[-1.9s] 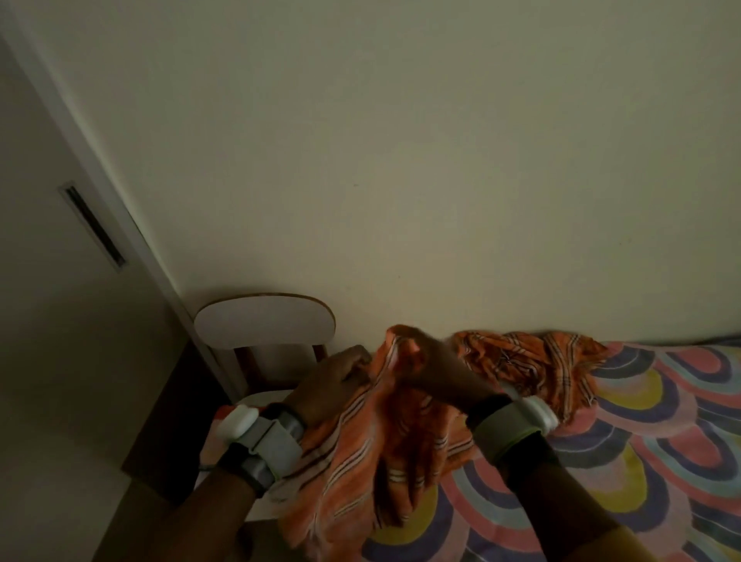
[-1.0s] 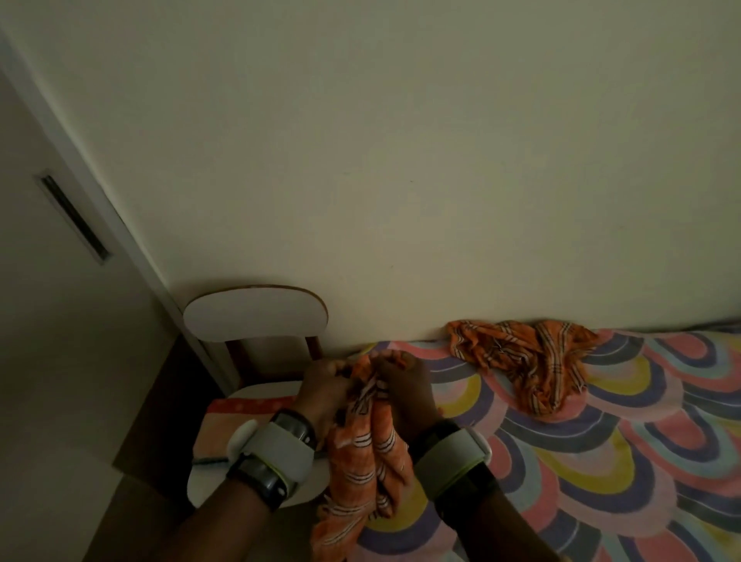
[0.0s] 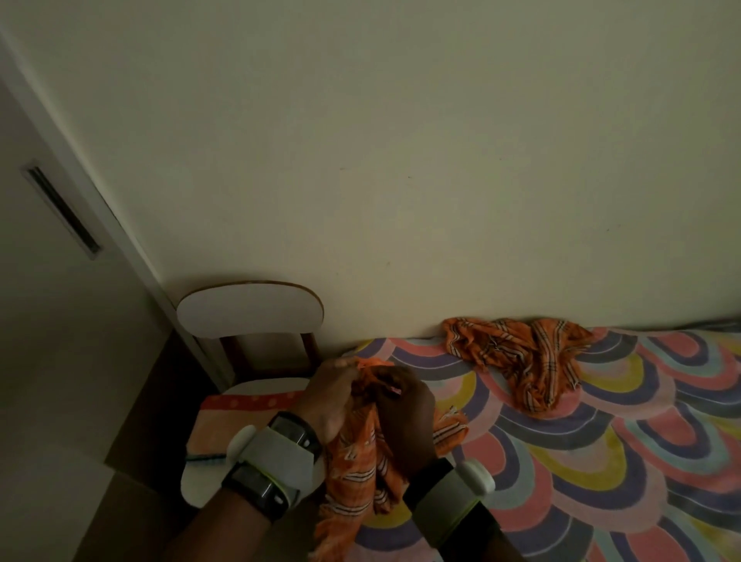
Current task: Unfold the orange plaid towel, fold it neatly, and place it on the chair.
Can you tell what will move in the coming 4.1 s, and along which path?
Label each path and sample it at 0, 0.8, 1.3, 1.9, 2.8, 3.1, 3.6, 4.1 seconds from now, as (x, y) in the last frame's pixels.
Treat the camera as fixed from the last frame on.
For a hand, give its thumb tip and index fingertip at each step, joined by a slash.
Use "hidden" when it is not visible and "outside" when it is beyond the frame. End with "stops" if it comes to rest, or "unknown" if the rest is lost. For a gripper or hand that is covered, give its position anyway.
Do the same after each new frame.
orange plaid towel: (362, 458) (397, 382) (476, 342) (519, 364) (488, 372) (490, 370) (427, 422) (406, 428)
left hand: (371, 375)/(387, 371) (417, 285)/(415, 275) (471, 253)/(472, 245) (545, 309)/(523, 317) (479, 358)/(470, 353) (438, 399)/(432, 401) (430, 363)/(407, 368) (398, 397)/(403, 379)
right hand: (376, 381)/(368, 375) (419, 243)/(416, 247) (514, 111)/(504, 123) (577, 126)/(550, 132) (535, 167)/(527, 168) (579, 197)/(569, 181) (442, 329)/(425, 324) (426, 327)/(433, 327)

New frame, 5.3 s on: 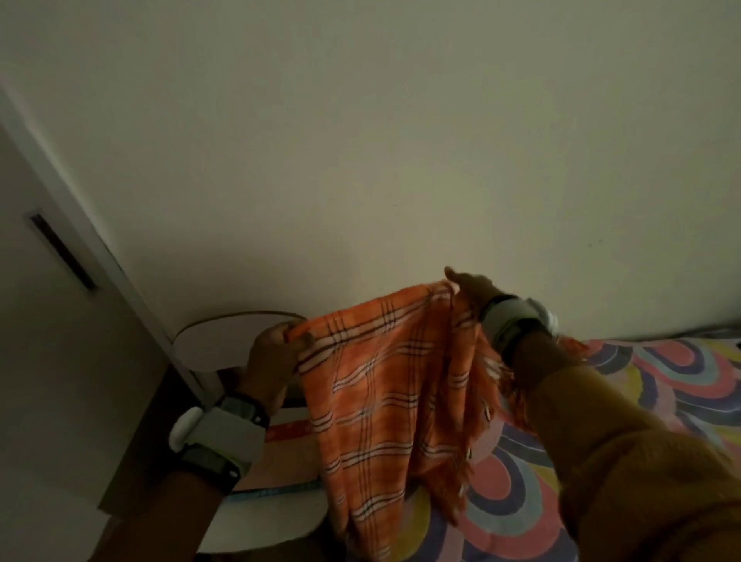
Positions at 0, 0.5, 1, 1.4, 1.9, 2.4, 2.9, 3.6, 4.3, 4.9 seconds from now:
orange plaid towel: (391, 400) (397, 443) (389, 455) (399, 439) (426, 384) (463, 399) (442, 376) (450, 391) (383, 422) (414, 477)
left hand: (315, 334)/(319, 330) (394, 355)/(399, 370) (386, 355)/(395, 346) (383, 356)/(384, 342) (381, 366)/(377, 355) (352, 387)/(338, 397) (359, 407)/(369, 383) (352, 417)/(353, 408) (284, 332)/(291, 338) (271, 381)/(256, 403)
right hand: (444, 272)/(447, 293) (412, 356)/(410, 361) (399, 357)/(389, 366) (414, 345)/(399, 340) (440, 241)/(435, 251) (509, 240)/(496, 242) (501, 244)/(485, 250) (508, 265)/(493, 270) (528, 303)/(507, 297) (541, 324)/(511, 304)

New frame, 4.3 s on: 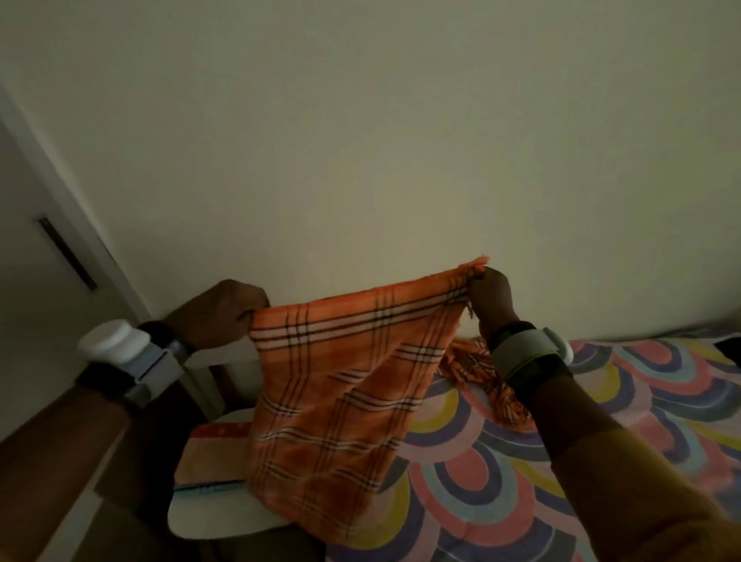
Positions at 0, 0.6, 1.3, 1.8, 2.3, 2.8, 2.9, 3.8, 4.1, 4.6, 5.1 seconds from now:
orange plaid towel: (342, 394) (359, 434) (359, 533) (397, 434) (402, 328) (426, 532) (438, 556) (410, 434) (424, 384) (474, 449) (406, 377)
left hand: (251, 311)/(260, 319) (234, 348)/(218, 364) (176, 400)/(169, 403) (291, 318)/(288, 319) (296, 288)/(303, 295) outside outside (309, 415)/(311, 425) (279, 334)/(293, 334) (297, 319)/(308, 317) (284, 280)/(289, 282)
right hand: (477, 291)/(461, 286) (481, 307)/(456, 289) (530, 370)/(491, 338) (476, 300)/(456, 294) (505, 263)/(482, 247) (558, 511)/(546, 508) outside (502, 356)/(493, 362) (546, 288)/(533, 292) (550, 267)/(546, 275) (494, 254)/(476, 242)

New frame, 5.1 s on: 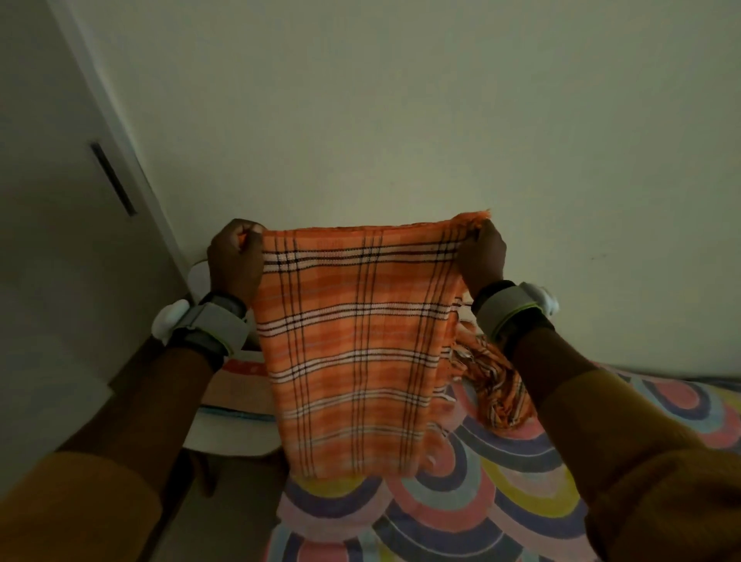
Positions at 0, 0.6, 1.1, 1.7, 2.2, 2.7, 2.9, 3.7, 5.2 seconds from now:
orange plaid towel: (357, 345) (369, 421) outside (368, 499) (362, 490) (364, 496) (368, 500) (362, 498) (358, 485)
left hand: (254, 229)/(262, 233) (257, 407)/(259, 412) outside (307, 449)/(306, 449) (318, 467)/(305, 448) outside/(328, 555) outside (306, 478)/(298, 483) (300, 495)/(286, 502)
right hand: (478, 245)/(465, 229) (478, 401)/(476, 384) outside (430, 443)/(430, 437) (404, 457)/(419, 436) outside/(428, 537) outside/(441, 561) (415, 460)/(421, 460) (390, 482)/(388, 481)

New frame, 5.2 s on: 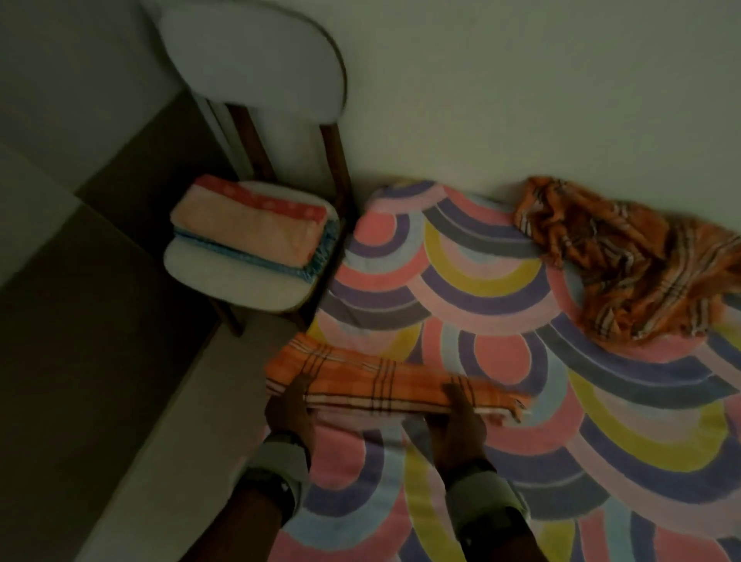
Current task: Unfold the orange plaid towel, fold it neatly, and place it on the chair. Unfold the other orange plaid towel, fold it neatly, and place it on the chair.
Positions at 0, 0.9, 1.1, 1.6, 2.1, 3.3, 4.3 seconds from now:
orange plaid towel: (388, 382) (298, 248) (299, 241) (297, 244) (291, 243) (244, 208) (244, 208)
orange plaid towel: (631, 261) (631, 261) (631, 261) (631, 261) (631, 261) (606, 258) (490, 267)
left hand: (307, 373)/(292, 375) (192, 197)/(175, 202) (189, 191)/(171, 189) (192, 190)/(159, 189) (247, 220)/(254, 207) (550, 358)/(561, 348) unknown
right hand: (438, 386)/(434, 382) (262, 222)/(295, 224) (273, 203)/(285, 210) (282, 225)/(306, 228) (268, 232)/(290, 214) (611, 346)/(618, 339) unknown

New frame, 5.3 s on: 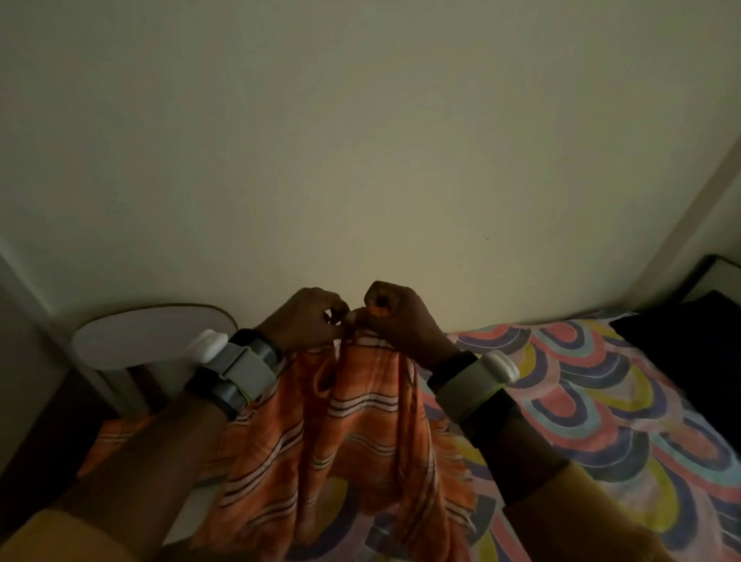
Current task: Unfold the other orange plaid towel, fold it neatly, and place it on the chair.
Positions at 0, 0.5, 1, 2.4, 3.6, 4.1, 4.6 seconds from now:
orange plaid towel: (347, 440) (341, 402) (337, 413) (336, 421) (323, 420) (332, 431) (351, 406)
left hand: (355, 330)/(345, 328) (269, 257)/(265, 276) (370, 291)/(356, 295) (327, 332)/(316, 336) (315, 313)/(308, 320) (330, 326)/(337, 314) (337, 366)/(322, 386)
right hand: (348, 316)/(372, 318) (437, 389)/(444, 389) (358, 311)/(359, 318) (416, 367)/(425, 364) (383, 370)/(386, 386) (322, 359)/(320, 348) (355, 299)/(359, 309)

